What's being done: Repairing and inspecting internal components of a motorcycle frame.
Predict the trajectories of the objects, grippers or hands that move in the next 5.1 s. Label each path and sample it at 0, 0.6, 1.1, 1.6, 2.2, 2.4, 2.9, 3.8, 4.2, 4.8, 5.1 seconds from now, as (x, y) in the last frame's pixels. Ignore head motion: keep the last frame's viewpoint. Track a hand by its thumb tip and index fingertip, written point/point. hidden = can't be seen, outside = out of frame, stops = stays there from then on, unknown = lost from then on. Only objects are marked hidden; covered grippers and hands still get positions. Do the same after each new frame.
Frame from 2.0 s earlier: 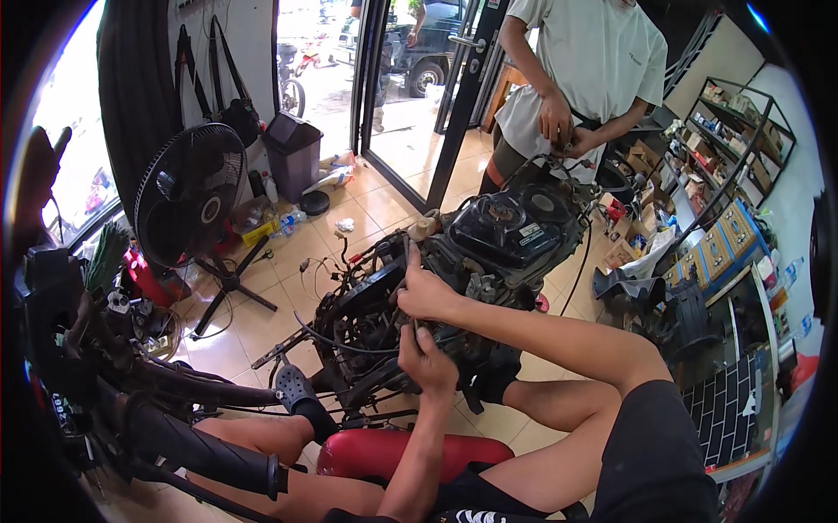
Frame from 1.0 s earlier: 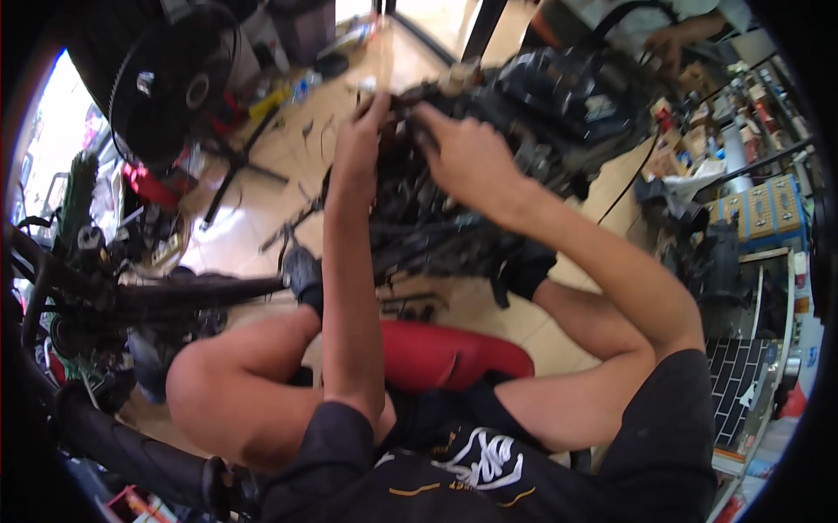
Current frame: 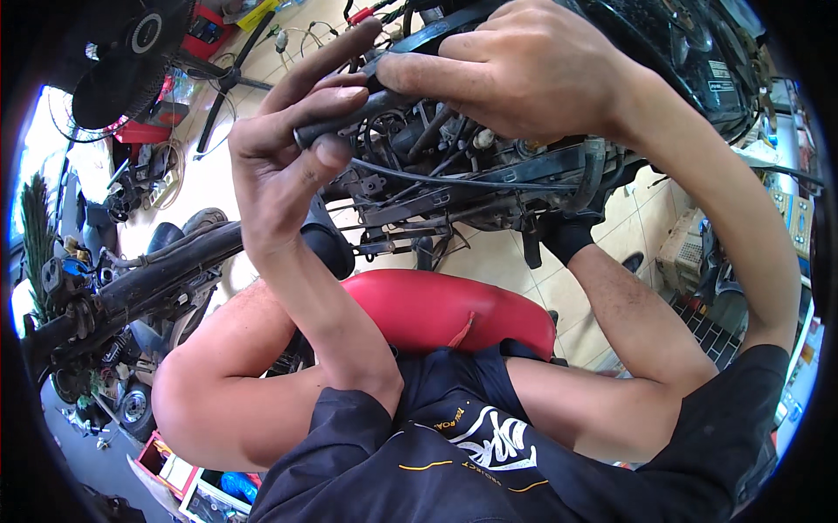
black T-handle socket wrench: (377, 103) (377, 115) (384, 103) (424, 128) (482, 83) (471, 111) (518, 65) (557, 98) (516, 119) (553, 115) (546, 117)
left hand: (337, 152)/(363, 83) (332, 183)/(343, 88) (324, 157)/(345, 100) (305, 48)/outside (473, 127)/(509, 20) (569, 156)/(576, 56) (532, 169)/(529, 131) (410, 140)/(394, 111) (405, 132)/(392, 109) (366, 80)/(391, 73) (373, 80)/(396, 72)
right hand: (434, 101)/(382, 79) (438, 87)/(378, 83) (421, 74)/(397, 78) (412, 78)/(382, 44) (518, 72)/outside (513, 40)/outside (621, 3)/outside unknown

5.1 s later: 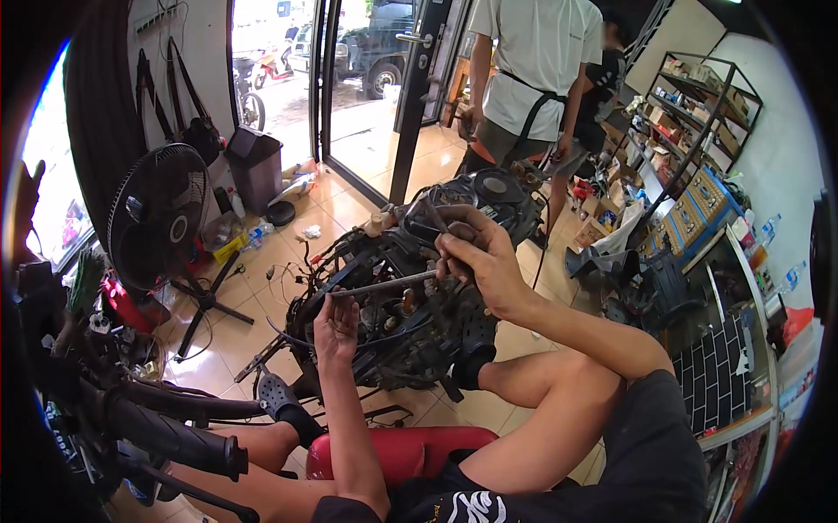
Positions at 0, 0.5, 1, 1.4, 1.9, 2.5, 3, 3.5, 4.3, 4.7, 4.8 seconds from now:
black T-handle socket wrench: (397, 284) (410, 275) (404, 300) (376, 298) (431, 253) (389, 279) (281, 236) (289, 236) (300, 284) (307, 285) (312, 283)
long screwdriver with amber handle: hidden hidden hidden hidden hidden hidden hidden hidden (444, 253) (482, 229) (483, 223)
left hand: (324, 295)/(335, 290) (307, 293)/(318, 286) (313, 313)/(315, 330) (299, 314)/(303, 332) (310, 287)/(314, 281) (367, 300)/(357, 299) (307, 294)/(321, 321) (304, 294)/(319, 322) (313, 338)/(327, 367) stops
right hand: (443, 237)/(432, 216) (461, 225)/(453, 211) (431, 249)/(422, 245) (412, 279)/(405, 288) (466, 223)/(464, 246) (413, 246)/(420, 257) (393, 274)/(392, 258) (404, 291)/(413, 282) (483, 248)/(482, 242) (510, 226)/(508, 220) (514, 227)/(514, 222)

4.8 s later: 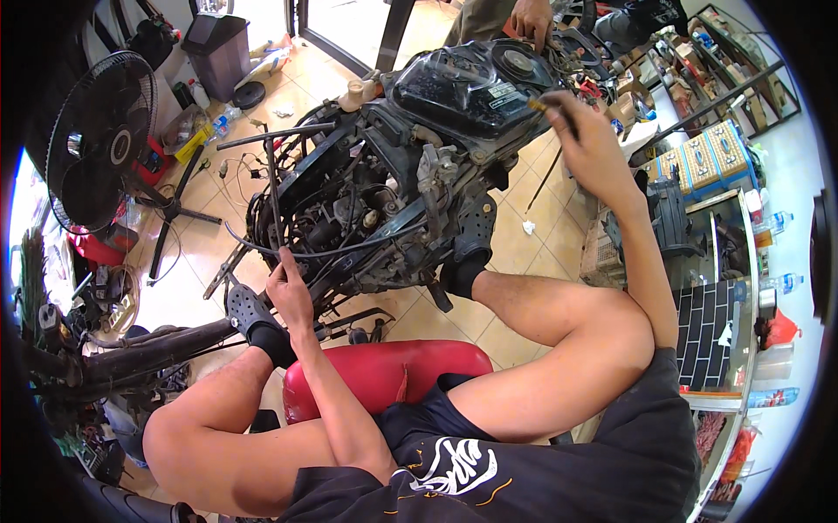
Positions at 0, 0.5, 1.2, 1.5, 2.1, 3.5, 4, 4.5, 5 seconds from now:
black T-handle socket wrench: (272, 177) (298, 172) (292, 144) (276, 164) (277, 176) (275, 208) (259, 190) (256, 190) (264, 191)
long screwdriver with amber handle: (504, 105) (515, 92) (373, 247) (360, 256) (344, 270) (338, 285) (336, 265) stops
left hand: (283, 248)/(295, 281) (296, 246)/(304, 276) (289, 235)/(331, 243) (281, 235)/(312, 255) (272, 243)/(298, 264) (268, 253)/(293, 275) (265, 251)/(293, 266) stops
right hand: (548, 118)/(547, 112) (556, 114)/(554, 112) (440, 238)/(432, 230) (508, 164)/(495, 146) unknown

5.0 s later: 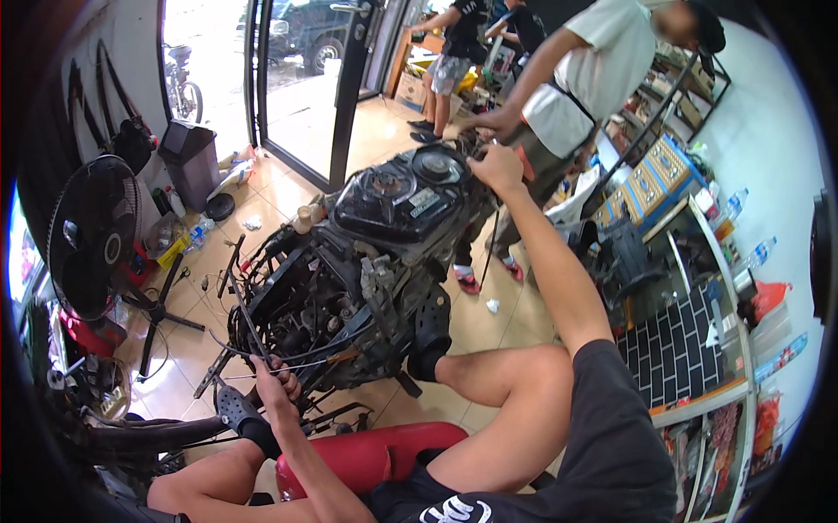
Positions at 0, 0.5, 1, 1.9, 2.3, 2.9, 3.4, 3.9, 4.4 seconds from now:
black T-handle socket wrench: (241, 303) (233, 304) (235, 304) (239, 303) (242, 303) (245, 303) (244, 304) (234, 270) (274, 260)
long screwdriver with amber handle: (312, 365) (304, 367) (305, 368) (306, 370) (308, 370) (310, 370) (307, 371) (322, 362) (353, 376)
right hand: (468, 161)/(480, 156) (452, 143)/(463, 139) (453, 147)/(460, 145) (482, 162)/(489, 156) (485, 167)/(495, 167) (481, 158)/(492, 162) (480, 171)/(490, 164) (401, 273)/(396, 262) (391, 388)/(386, 380)

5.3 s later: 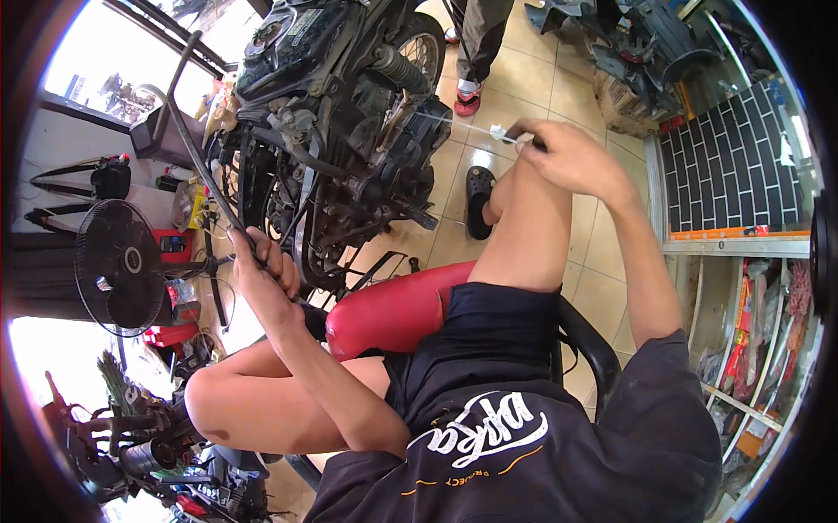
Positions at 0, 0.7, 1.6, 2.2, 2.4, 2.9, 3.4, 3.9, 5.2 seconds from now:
black T-handle socket wrench: (190, 144) (229, 189) (244, 176) (210, 194) (206, 188) (207, 181) (213, 175) (223, 171) (241, 144)
long screwdriver with amber handle: (471, 127) (428, 136) (422, 129) (378, 126) (388, 110) (375, 85) (372, 104) (384, 87) (388, 76)
left hand: (226, 232)/(260, 255) (272, 260)/(302, 279) (275, 247)/(298, 267) (267, 257)/(289, 265) (264, 249)/(287, 257) (260, 241)/(284, 250) (265, 232)/(289, 243) (269, 229)/(293, 242) (278, 216)/(296, 234)
right hand: (519, 146)/(512, 132) (464, 153)/(460, 150) (467, 145)/(459, 143) (427, 157)/(422, 151) (427, 150)/(424, 147) (411, 123)/(407, 122) (410, 138)/(408, 137) (413, 126)/(409, 126) (422, 120)/(418, 127)

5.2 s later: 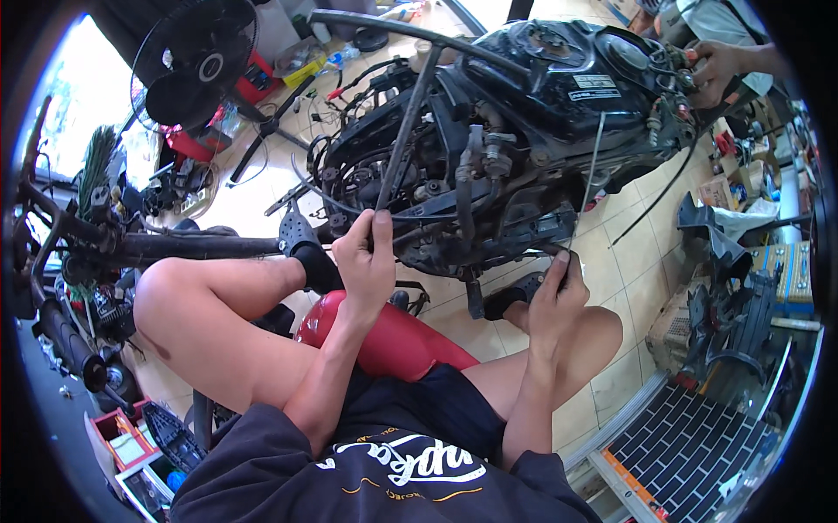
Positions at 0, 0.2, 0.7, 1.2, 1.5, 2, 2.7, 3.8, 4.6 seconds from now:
black T-handle socket wrench: (416, 102) (423, 97) (439, 106) (447, 107) (442, 98) (419, 105) (411, 105) (409, 109) hidden
long screwdriver with amber handle: (585, 196) (586, 198) (593, 201) (616, 203) (589, 196) (609, 197) (573, 200) (585, 199) (573, 197)

